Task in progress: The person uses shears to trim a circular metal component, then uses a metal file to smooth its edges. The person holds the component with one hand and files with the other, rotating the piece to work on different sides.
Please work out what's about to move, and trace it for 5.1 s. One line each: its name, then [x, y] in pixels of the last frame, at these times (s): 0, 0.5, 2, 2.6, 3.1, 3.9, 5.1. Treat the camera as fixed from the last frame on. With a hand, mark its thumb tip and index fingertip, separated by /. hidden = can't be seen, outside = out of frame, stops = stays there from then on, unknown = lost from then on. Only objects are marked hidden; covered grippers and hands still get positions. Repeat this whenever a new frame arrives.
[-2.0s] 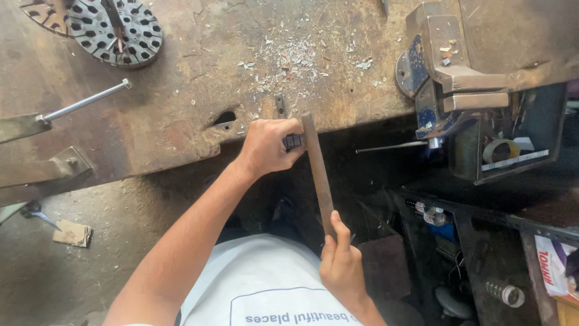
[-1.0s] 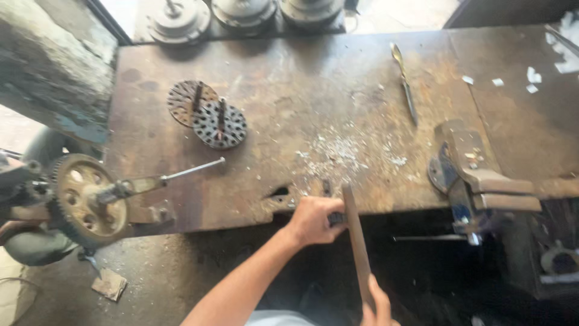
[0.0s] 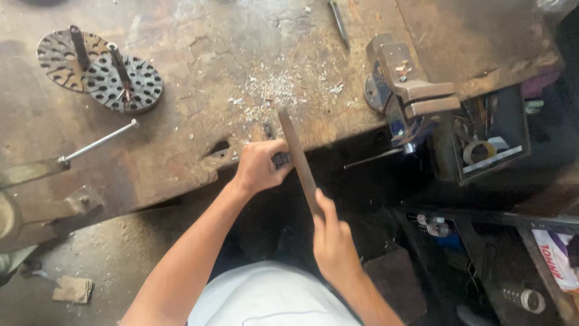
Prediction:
long flat metal file: [306, 179] [300, 144] [321, 203] [293, 138] [294, 140] [304, 186] [315, 139]
dark circular metal rotor with shaft: [280, 159] [277, 150] [282, 155] [277, 152] [278, 150] [276, 156] [292, 143]
left hand: [293, 163]/[291, 151] [290, 157]/[287, 144] [290, 158]/[285, 147] [288, 158]/[284, 146] [289, 152]/[283, 141] [288, 158]/[284, 146] [303, 154]/[304, 137]
right hand: [318, 217]/[320, 190] [307, 162]/[306, 143] [327, 233]/[330, 201] [303, 187]/[308, 161] [302, 188]/[306, 162] [310, 215]/[313, 184] [321, 141]/[324, 120]

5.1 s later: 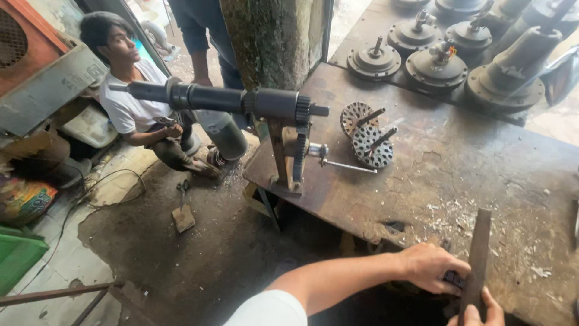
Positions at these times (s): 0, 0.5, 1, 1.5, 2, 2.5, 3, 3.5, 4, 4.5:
long flat metal file: [471, 294] [445, 324] [463, 282] [466, 289] [457, 286] [479, 284] [491, 286] [491, 286] [485, 281] [466, 264]
dark circular metal rotor with shaft: [451, 278] [433, 272] [444, 257] [438, 264] stops
left hand: [457, 297]/[468, 284] [441, 287]/[442, 273] [453, 272]/[459, 261] [451, 277]/[455, 264] [451, 279]/[455, 266] [447, 279]/[444, 261] [450, 280]/[445, 262] [452, 279]/[445, 259] [448, 279]/[442, 261] [450, 277]/[448, 261]
right hand: [480, 302]/[496, 287] outside [462, 308]/[470, 286] [469, 297]/[488, 274] [457, 312]/[469, 293] [471, 302]/[494, 292] outside outside [486, 310]/[494, 303] [459, 305]/[474, 285]

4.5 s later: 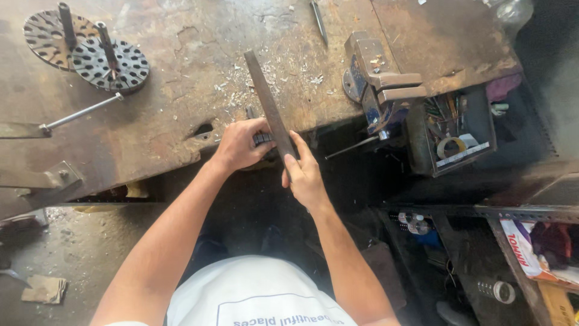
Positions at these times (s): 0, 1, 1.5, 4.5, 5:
long flat metal file: [277, 127] [283, 167] [284, 168] hidden hidden
right hand: [291, 162]/[294, 138] [294, 207]/[299, 177] [292, 211]/[300, 178] unknown

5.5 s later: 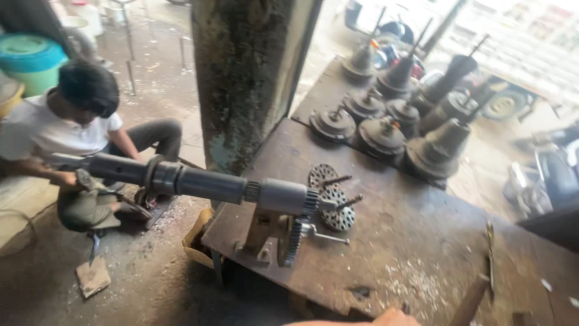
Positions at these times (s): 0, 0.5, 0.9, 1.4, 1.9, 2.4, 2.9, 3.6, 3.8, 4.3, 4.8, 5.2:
long flat metal file: [460, 319] outside outside outside outside outside outside outside outside outside outside outside
right hand: [408, 292]/[425, 279] outside outside outside outside outside outside outside outside outside outside outside

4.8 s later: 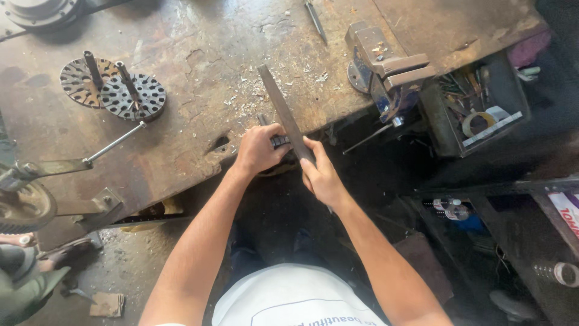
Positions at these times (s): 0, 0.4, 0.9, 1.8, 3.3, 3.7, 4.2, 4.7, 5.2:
long flat metal file: [293, 135] [282, 115] [287, 123] [290, 119] [291, 107] [302, 156] [307, 165] [291, 129] [284, 108]
right hand: [305, 167]/[304, 147] [295, 169]/[301, 143] [300, 176]/[305, 148] [300, 145]/[298, 130] [302, 171]/[309, 147] [314, 192]/[317, 164] [313, 198]/[318, 168] [304, 158]/[303, 139] [301, 169]/[306, 144]

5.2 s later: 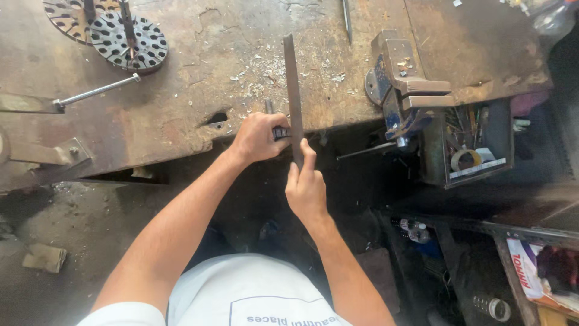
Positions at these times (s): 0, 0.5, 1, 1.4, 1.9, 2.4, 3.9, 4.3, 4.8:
long flat metal file: [295, 110] [294, 98] [294, 95] [296, 124] [297, 99] [297, 96] [297, 113] [296, 130] [302, 98]
right hand: [297, 176]/[308, 152] [295, 164]/[306, 140] [294, 167]/[305, 143] [305, 149]/[305, 132] [296, 161]/[308, 138] [294, 166]/[305, 146] [299, 172]/[310, 148] [305, 159]/[305, 143] [297, 161]/[308, 140]

